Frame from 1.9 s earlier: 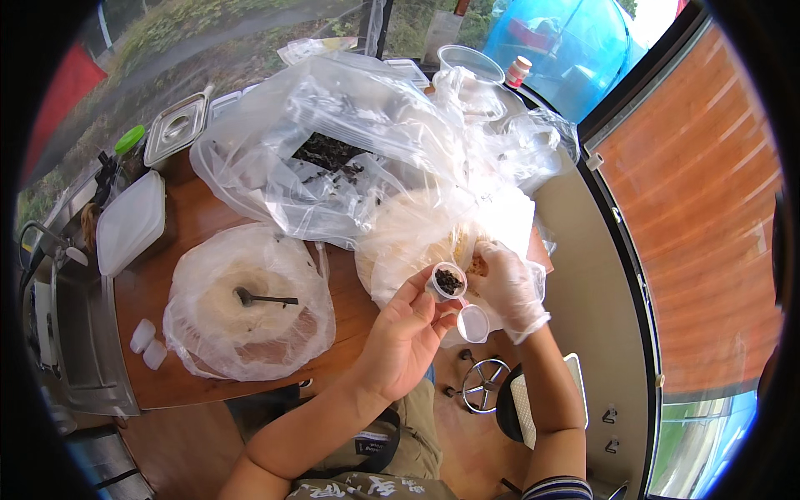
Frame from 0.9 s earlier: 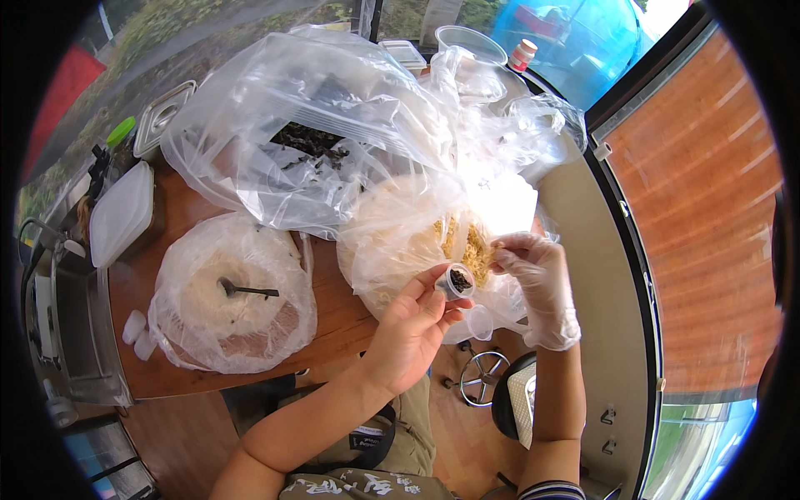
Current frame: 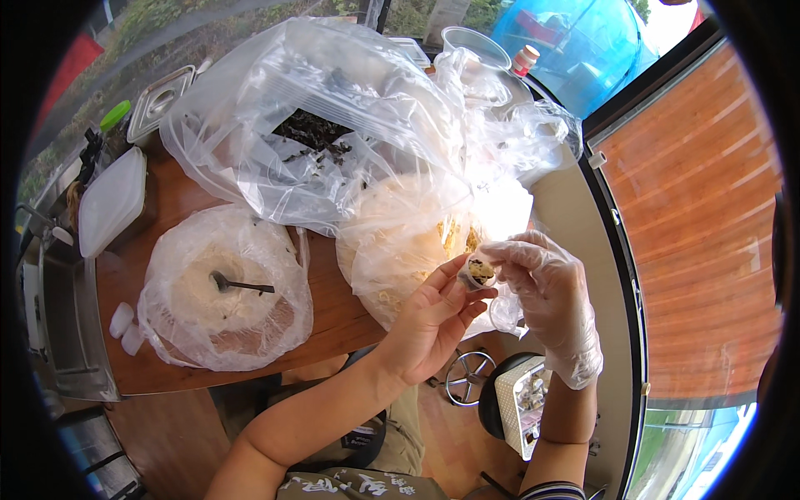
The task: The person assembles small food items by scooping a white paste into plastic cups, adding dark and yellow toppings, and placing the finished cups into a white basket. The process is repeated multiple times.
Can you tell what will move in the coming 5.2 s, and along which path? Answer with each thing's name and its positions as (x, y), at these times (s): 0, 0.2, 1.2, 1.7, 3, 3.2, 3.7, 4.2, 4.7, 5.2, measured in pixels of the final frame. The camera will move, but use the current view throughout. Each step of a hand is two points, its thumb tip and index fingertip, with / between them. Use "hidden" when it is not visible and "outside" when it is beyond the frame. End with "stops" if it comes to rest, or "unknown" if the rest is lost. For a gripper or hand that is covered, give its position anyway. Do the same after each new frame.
small clear lidded plastic cup: (479, 271) (481, 273) (438, 299) (394, 354) (375, 394) (372, 394) hidden hidden hidden hidden
left hand: (462, 283)/(471, 255) (466, 284)/(475, 255) (431, 310)/(431, 277) (384, 357)/(394, 324) (367, 402)/(371, 373) (361, 404)/(363, 369) (211, 373)/(216, 356) (124, 342)/(111, 329) (141, 330)/(127, 307) (132, 320)/(129, 305)
right hand: (500, 266)/(489, 250) (498, 273)/(493, 256) (442, 308)/(438, 290) (397, 373)/(400, 330) (368, 404)/(374, 376) (371, 405)/(374, 376) (540, 398)/(527, 390) (268, 394)/(256, 381) (151, 327)/(155, 321) (142, 314)/(145, 314)

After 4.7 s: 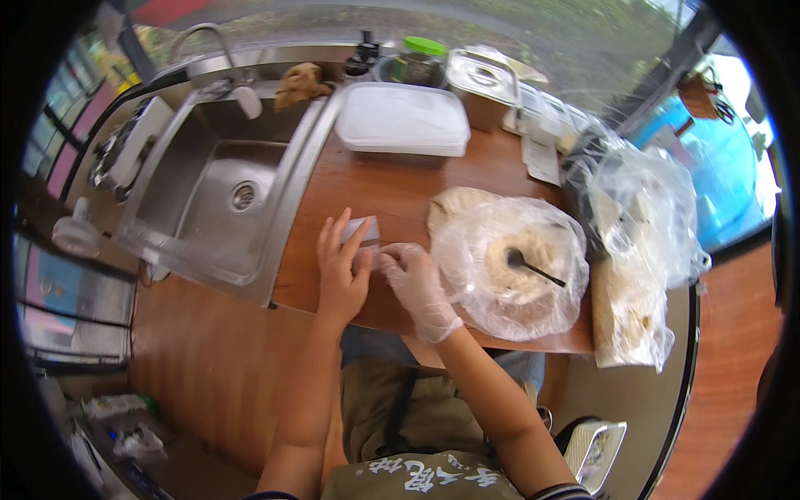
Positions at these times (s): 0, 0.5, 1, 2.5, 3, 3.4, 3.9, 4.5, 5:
small clear lidded plastic cup: hidden hidden hidden (506, 323) (505, 285) (522, 261) (518, 260) (606, 262) (632, 224)
black spoon: (532, 267) (532, 267) (532, 267) (508, 271) (542, 277) (551, 264) (527, 272) stops
stack of small clear cups: (361, 230) (342, 238) (353, 227) (351, 242) stops
left hand: (365, 251)/(364, 221) (345, 234)/(347, 219) (346, 232)/(348, 213) (495, 324)/(504, 306) (498, 288)/(501, 273) (515, 260)/(514, 249) (503, 260)/(515, 250) (596, 256)/(603, 253) (632, 220)/(629, 214)
right hand: (382, 256)/(384, 251) (354, 235)/(354, 237) (369, 239)/(373, 238) (519, 280)/(520, 281) (553, 285)/(544, 290) (573, 286)/(574, 282) (565, 272)/(566, 267) (599, 192)/(601, 181) (649, 203)/(650, 194)

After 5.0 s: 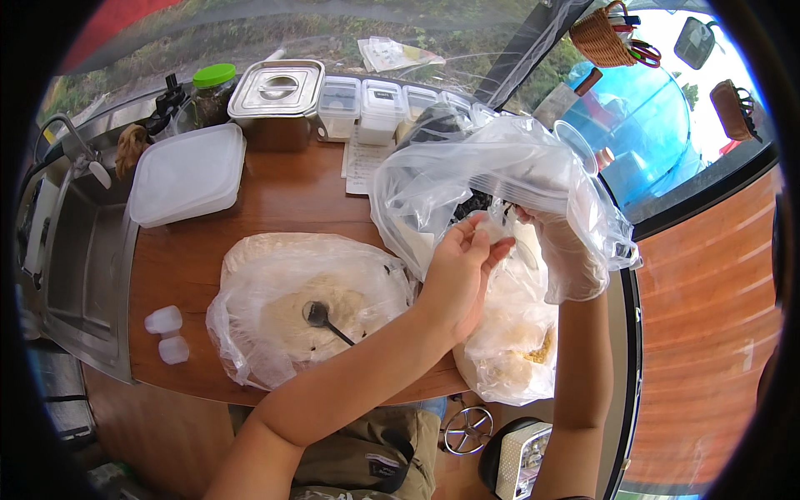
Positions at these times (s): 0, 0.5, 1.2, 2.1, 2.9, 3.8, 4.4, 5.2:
small clear lidded plastic cup: (491, 234) (490, 218) (483, 221) (507, 280) (531, 362) (545, 349) (549, 348) (554, 367)
left hand: (487, 231)/(490, 218) (485, 214)/(486, 202) (480, 218)/(484, 203) (492, 289)/(501, 262) (521, 367)/(528, 348) (535, 349)/(539, 335) (536, 353)/(544, 336) (540, 360)/(549, 349)
right hand: (523, 196)/(525, 181) (516, 206)/(522, 179) (539, 209)/(530, 198) (563, 291)/(547, 278) (543, 340)/(541, 335) (563, 354)/(563, 341) (581, 363)/(585, 330) (569, 368)/(565, 340)

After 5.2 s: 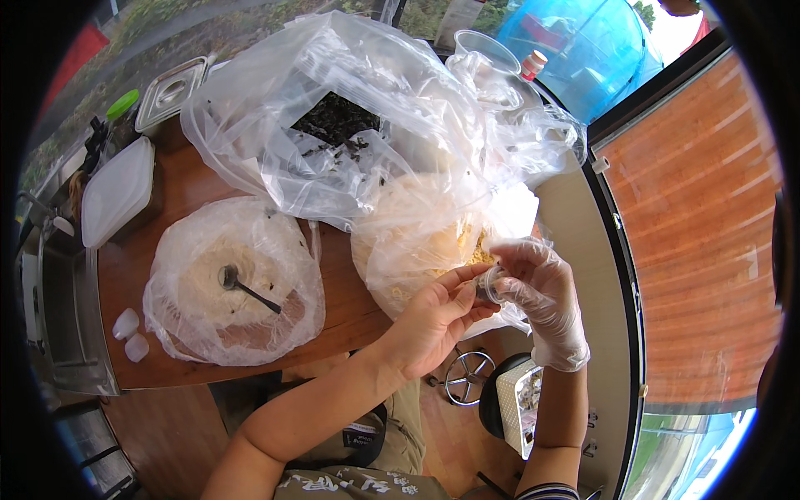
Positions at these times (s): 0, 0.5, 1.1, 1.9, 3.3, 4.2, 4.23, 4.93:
small clear lidded plastic cup: (489, 286) (483, 283) (471, 277) (571, 351) hidden hidden hidden hidden
small clear lidded plastic cup: hidden hidden hidden hidden hidden (170, 367) (174, 369) (211, 346)
stack of small clear cups: (126, 324) (126, 324) (126, 324) (126, 324) (141, 317) (120, 322) stops
left hand: (470, 281)/(487, 267) (468, 281)/(482, 262) (466, 284)/(468, 258) (385, 312)/(394, 289) (142, 318)/(138, 303) (165, 372)/(167, 343) (170, 374)/(173, 345) (206, 354)/(210, 325)
right hand: (497, 282)/(496, 251) (494, 279)/(495, 270) (472, 279)/(485, 238) (572, 350)/(565, 345) (146, 319)/(146, 313) (250, 317)/(256, 298) (266, 307)/(276, 290) (276, 288)/(282, 285)

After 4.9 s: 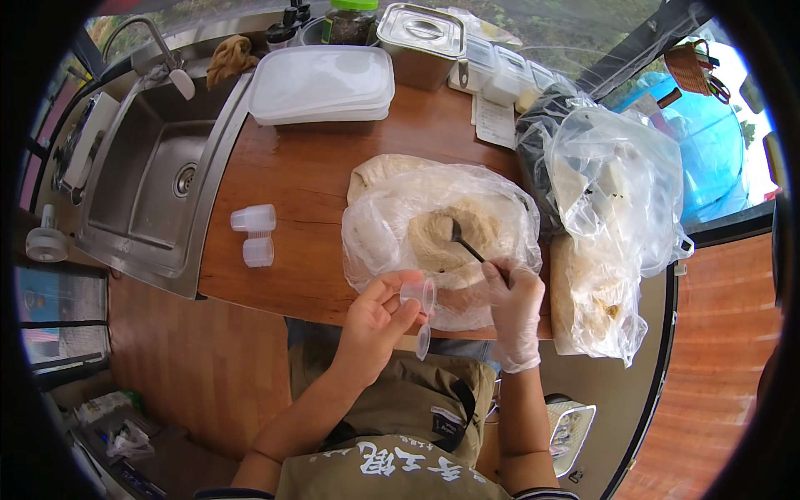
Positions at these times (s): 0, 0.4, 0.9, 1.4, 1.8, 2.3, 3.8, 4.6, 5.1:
small clear lidded plastic cup: (418, 296) (433, 268) (449, 238) (469, 241) (570, 245) (602, 194) (619, 295) (619, 311) (619, 308)
black spoon: (470, 249) (488, 256) (488, 254) (471, 250) stops
left hand: (417, 303)/(418, 274) (433, 265)/(432, 250) (429, 236)/(448, 226) (448, 238)/(469, 225) (558, 235)/(570, 228) (598, 190)/(598, 185) (611, 290)/(618, 282) (617, 312)/(619, 299) (614, 307)/(618, 297)
right hand: (486, 265)/(487, 264) (507, 275)/(504, 276) (521, 281)/(524, 273) (601, 203)/(602, 191) (564, 170)/(568, 159) (627, 183)/(630, 162) (598, 313)/(602, 305) (630, 312)/(631, 308) (632, 324)/(636, 299)

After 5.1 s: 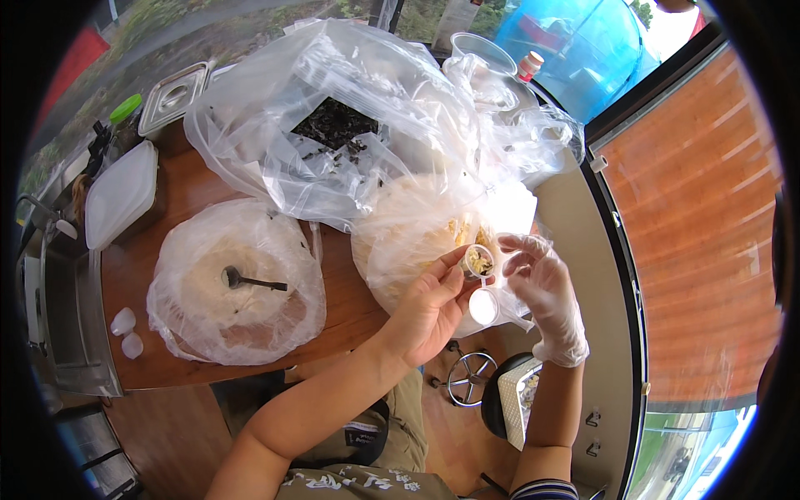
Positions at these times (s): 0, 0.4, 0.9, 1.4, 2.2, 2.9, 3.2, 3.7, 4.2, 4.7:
small clear lidded plastic cup: (478, 262) (481, 279) (454, 293) hidden hidden hidden hidden hidden hidden hidden
small clear lidded plastic cup: hidden hidden hidden hidden hidden hidden (128, 319) (174, 353) (199, 361) (227, 350)
stack of small clear cups: (124, 321) (124, 321) (124, 321) (124, 321) (141, 313) (141, 311) (123, 318) (116, 321) stops
left hand: (460, 267)/(476, 246) (463, 277)/(479, 254) (450, 296)/(452, 271) (311, 350)/(324, 335) (135, 306)/(138, 298) (140, 305)/(143, 300) (121, 306)/(118, 296) (168, 356)/(168, 334) (191, 365)/(194, 344) (218, 354)/(227, 332)
right hand: (500, 278)/(502, 238) (478, 283)/(482, 254) (455, 297)/(451, 279) (576, 378)/(589, 373) (135, 312)/(140, 306) (149, 310)/(152, 312) (135, 325)/(136, 319) (245, 313)/(246, 301) (278, 284)/(282, 277) (279, 280)/(285, 278)

